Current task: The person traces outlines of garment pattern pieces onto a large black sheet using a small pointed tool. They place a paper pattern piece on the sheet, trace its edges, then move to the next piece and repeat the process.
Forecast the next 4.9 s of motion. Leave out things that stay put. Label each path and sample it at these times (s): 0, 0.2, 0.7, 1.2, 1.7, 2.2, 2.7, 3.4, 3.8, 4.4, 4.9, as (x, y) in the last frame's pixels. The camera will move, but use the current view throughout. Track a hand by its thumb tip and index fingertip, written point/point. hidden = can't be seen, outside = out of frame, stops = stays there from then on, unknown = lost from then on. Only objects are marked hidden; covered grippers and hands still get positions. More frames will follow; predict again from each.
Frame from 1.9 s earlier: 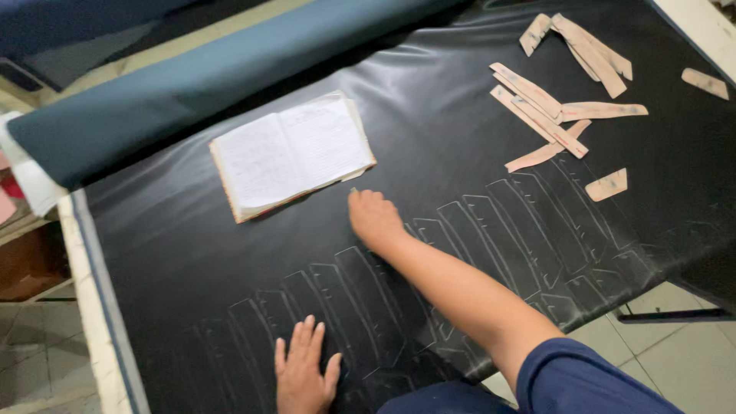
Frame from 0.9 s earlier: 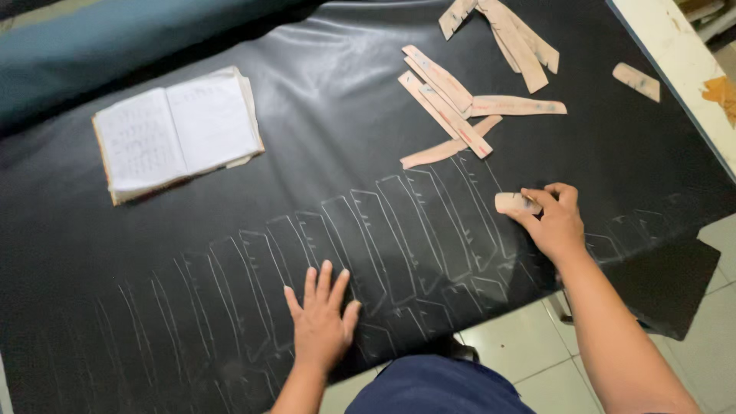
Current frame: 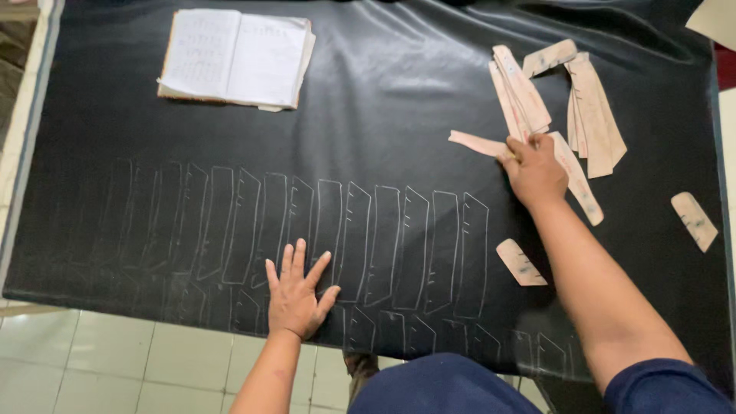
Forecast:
thin yellow marking pen: hidden hidden (534, 277) (509, 315) (500, 322) (506, 321) (471, 208) (473, 205) (437, 297) (431, 311) (418, 240)
stack of long paper pattern strips: (519, 97) (529, 118) stops
right hand: (500, 157)/(509, 141) (522, 160)/(508, 166) (553, 252)/(506, 261) (488, 308)/(492, 304) (482, 312)/(485, 306) (485, 312)/(488, 310) (457, 205)/(459, 202) (459, 201)/(459, 199) (432, 297)/(430, 292) (426, 313)/(422, 306) (412, 243)/(411, 237)

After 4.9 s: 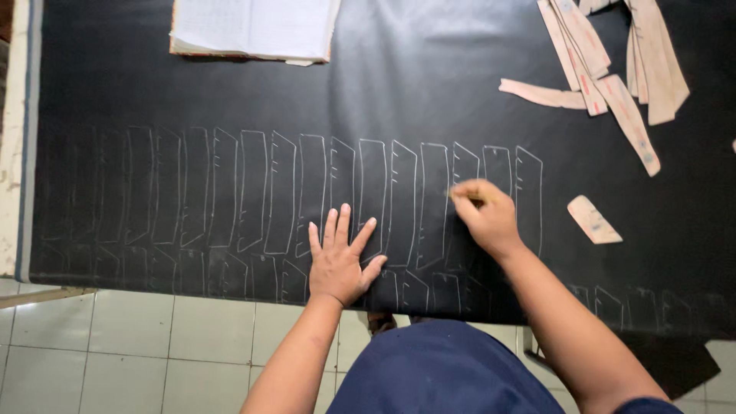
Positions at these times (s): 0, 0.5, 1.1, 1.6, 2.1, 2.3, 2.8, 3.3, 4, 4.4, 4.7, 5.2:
thin yellow marking pen: (467, 195) (462, 153) (435, 220) (422, 259) (417, 227) (406, 159) (398, 146) (404, 161) (376, 269) (381, 274) (380, 275) (348, 158)
left hand: (383, 258)/(372, 218) (383, 259)/(372, 219) (375, 253)/(369, 218) (376, 253)/(369, 217) (376, 256)/(365, 217) (377, 256)/(365, 217) (376, 258)/(364, 220) (377, 260)/(361, 220) (264, 246)/(269, 213) stops
right hand: (458, 200)/(456, 194) (446, 153)/(446, 150) (427, 225)/(423, 221) (413, 264)/(408, 259) (407, 233)/(403, 228) (395, 161)/(394, 156) (387, 150)/(384, 145) (392, 164)/(391, 161) (364, 266)/(367, 263) (367, 269)/(368, 265) (368, 270)/(368, 267) (333, 156)/(334, 153)

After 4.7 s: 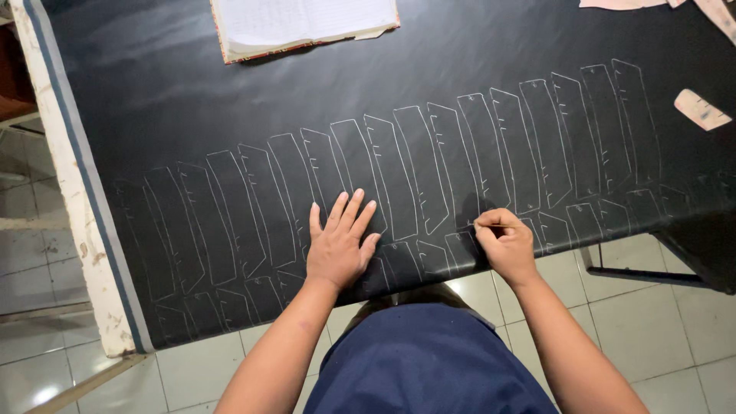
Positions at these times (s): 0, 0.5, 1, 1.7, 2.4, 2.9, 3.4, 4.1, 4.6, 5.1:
thin yellow marking pen: (495, 227) (434, 120) (427, 114) (436, 235) (439, 228) (379, 126) (376, 124) (374, 242) (363, 217) (308, 132)
left hand: (376, 236)/(371, 202) (373, 239)/(367, 205) (374, 240)/(367, 205) (323, 236)/(314, 205) (279, 230)/(262, 200) stops
right hand: (479, 226)/(479, 223) (418, 122)/(417, 118) (412, 116)/(410, 113) (422, 240)/(420, 233) (422, 231)/(422, 227) (360, 128)/(362, 123) (359, 127)/(359, 125) (366, 248)/(363, 244) (355, 223)/(351, 218) (295, 138)/(294, 134)

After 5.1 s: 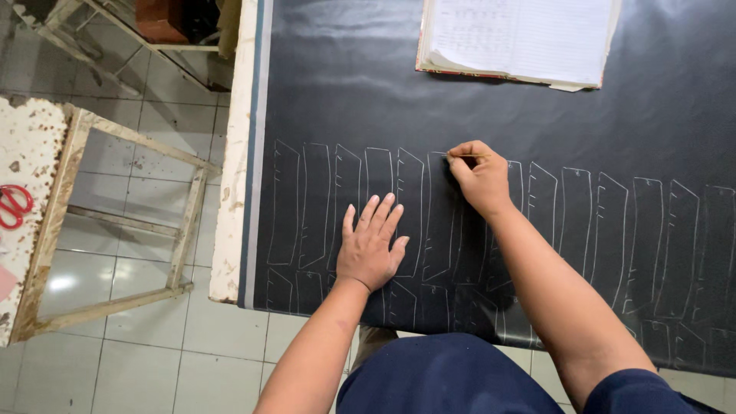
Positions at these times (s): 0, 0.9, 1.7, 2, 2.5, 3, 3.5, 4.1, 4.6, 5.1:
thin yellow marking pen: (467, 156) (433, 259) (428, 275) (417, 221) (406, 155) (402, 164) (364, 267) (367, 255) (343, 145) (340, 148)
left hand: (404, 239)/(399, 205) (395, 236)/(392, 206) (284, 196)/(280, 172) (279, 194)/(269, 168) (276, 194)/(267, 170) (276, 194)/(266, 169) (274, 194)/(269, 171) (272, 193)/(269, 171) (266, 195)/(264, 172) (264, 194)/(264, 173)
right hand: (452, 158)/(452, 153) (420, 263)/(416, 258) (419, 277)/(415, 273) (408, 224)/(408, 218) (390, 154)/(391, 150) (389, 163)/(388, 160) (353, 272)/(351, 266) (355, 260)/(350, 255) (330, 148)/(328, 143) (331, 150)/(326, 146)

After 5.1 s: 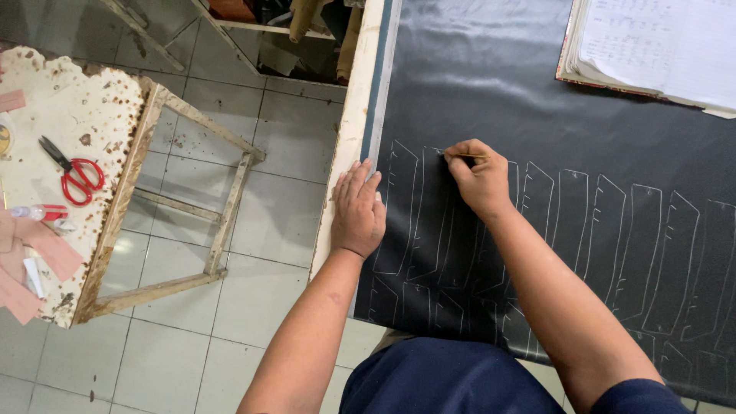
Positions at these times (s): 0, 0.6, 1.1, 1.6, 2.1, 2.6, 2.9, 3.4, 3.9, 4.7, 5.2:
thin yellow marking pen: (465, 155) (413, 267) (410, 268) (533, 312) (665, 359) outside outside hidden hidden hidden hidden
left hand: (377, 197)/(378, 175) (387, 195)/(377, 174) (386, 195)/(376, 175) (399, 203)/(389, 171) (551, 368)/(588, 338) (561, 343)/(569, 319) (571, 325)/(569, 305) outside outside outside outside
right hand: (453, 157)/(448, 152) (405, 275)/(398, 268) (403, 275)/(398, 267) (545, 279)/(529, 266) (662, 364)/(668, 346) outside outside outside outside outside outside

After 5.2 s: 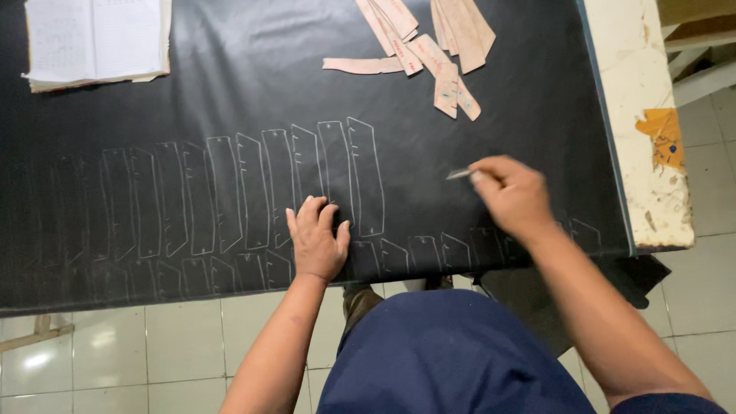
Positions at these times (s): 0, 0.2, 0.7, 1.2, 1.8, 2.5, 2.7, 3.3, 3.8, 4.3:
thin yellow marking pen: hidden (437, 209) hidden hidden hidden hidden hidden (305, 262) (259, 261) (270, 246)
small notched paper pattern piece: (462, 174) (417, 198) (409, 196) (412, 190) stops
left hand: (346, 225)/(334, 208) (356, 228)/(352, 208) (364, 238)/(364, 211) (355, 246)/(351, 222) (355, 245)/(353, 222) (303, 251)/(303, 237) (275, 267)/(273, 254) (265, 296)/(259, 283) (226, 298)/(217, 285) (170, 290)/(158, 279)
right hand: (479, 178)/(480, 170) (424, 212)/(424, 202) (414, 205)/(423, 190) (494, 220)/(492, 206) (521, 253)/(527, 231) (414, 256)/(410, 241) (380, 269)/(370, 250) (303, 269)/(295, 252) (257, 268)/(255, 254) (265, 258)/(269, 248)

